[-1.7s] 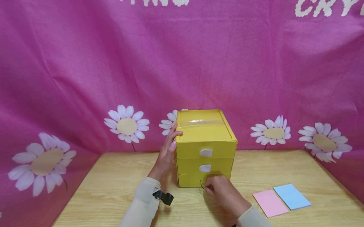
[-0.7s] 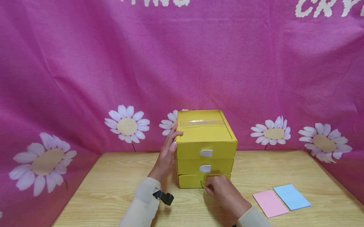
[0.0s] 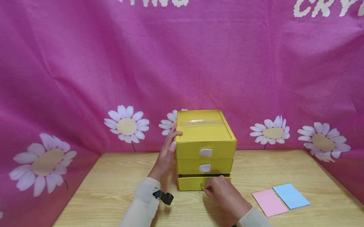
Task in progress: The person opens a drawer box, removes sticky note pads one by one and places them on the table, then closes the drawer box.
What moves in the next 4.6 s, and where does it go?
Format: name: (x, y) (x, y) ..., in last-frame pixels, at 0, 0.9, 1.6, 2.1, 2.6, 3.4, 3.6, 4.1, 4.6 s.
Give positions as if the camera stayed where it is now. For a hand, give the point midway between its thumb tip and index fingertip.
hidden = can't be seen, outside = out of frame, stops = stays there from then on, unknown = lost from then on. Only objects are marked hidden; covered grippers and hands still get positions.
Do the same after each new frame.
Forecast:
yellow drawer with black loop handle: (200, 183) (200, 187) (201, 193) (201, 198) (201, 201) (202, 204) (202, 205) stops
right hand: (213, 188) (213, 196) (215, 202) (215, 207) (214, 211) (214, 217) stops

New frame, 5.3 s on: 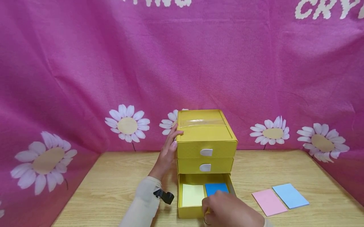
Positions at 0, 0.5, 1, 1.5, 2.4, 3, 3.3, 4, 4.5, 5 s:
right hand: (207, 213) (204, 197) (202, 192) (200, 192) (195, 196) stops

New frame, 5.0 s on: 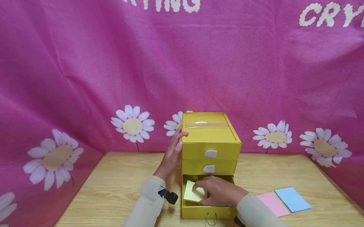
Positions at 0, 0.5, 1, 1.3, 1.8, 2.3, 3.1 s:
pale yellow sticky note pad: (195, 192) (197, 189) (199, 188) (201, 187) (210, 186) (220, 190) (245, 199)
right hand: (198, 194) (200, 191) (203, 189) (205, 189) (213, 189) (224, 192) (245, 201)

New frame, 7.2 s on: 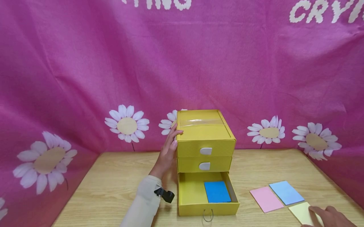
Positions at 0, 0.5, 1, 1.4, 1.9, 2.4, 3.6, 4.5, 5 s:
dark blue sticky note pad: (217, 192) (217, 192) (217, 192) (217, 192) (217, 192) (217, 192) (217, 192) (211, 190) (210, 190)

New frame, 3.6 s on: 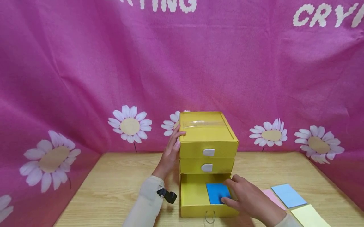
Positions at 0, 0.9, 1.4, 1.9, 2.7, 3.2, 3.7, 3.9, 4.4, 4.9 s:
dark blue sticky note pad: (218, 194) (213, 192) (212, 192) (210, 192) (207, 190) (206, 189) stops
right hand: (223, 191) (212, 190) (214, 194) (212, 192) (206, 190) stops

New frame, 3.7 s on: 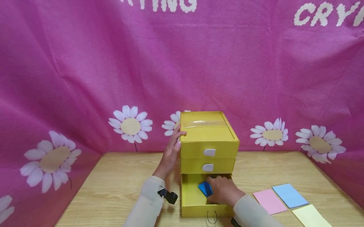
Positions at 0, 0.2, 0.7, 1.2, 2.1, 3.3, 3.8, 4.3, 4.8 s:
dark blue sticky note pad: (206, 189) (206, 189) (206, 189) (204, 190) (204, 188) (209, 185) (215, 186) (222, 188) (236, 195)
right hand: (209, 189) (208, 189) (210, 190) (207, 191) (206, 189) (211, 184) (217, 185) (224, 189) (237, 195)

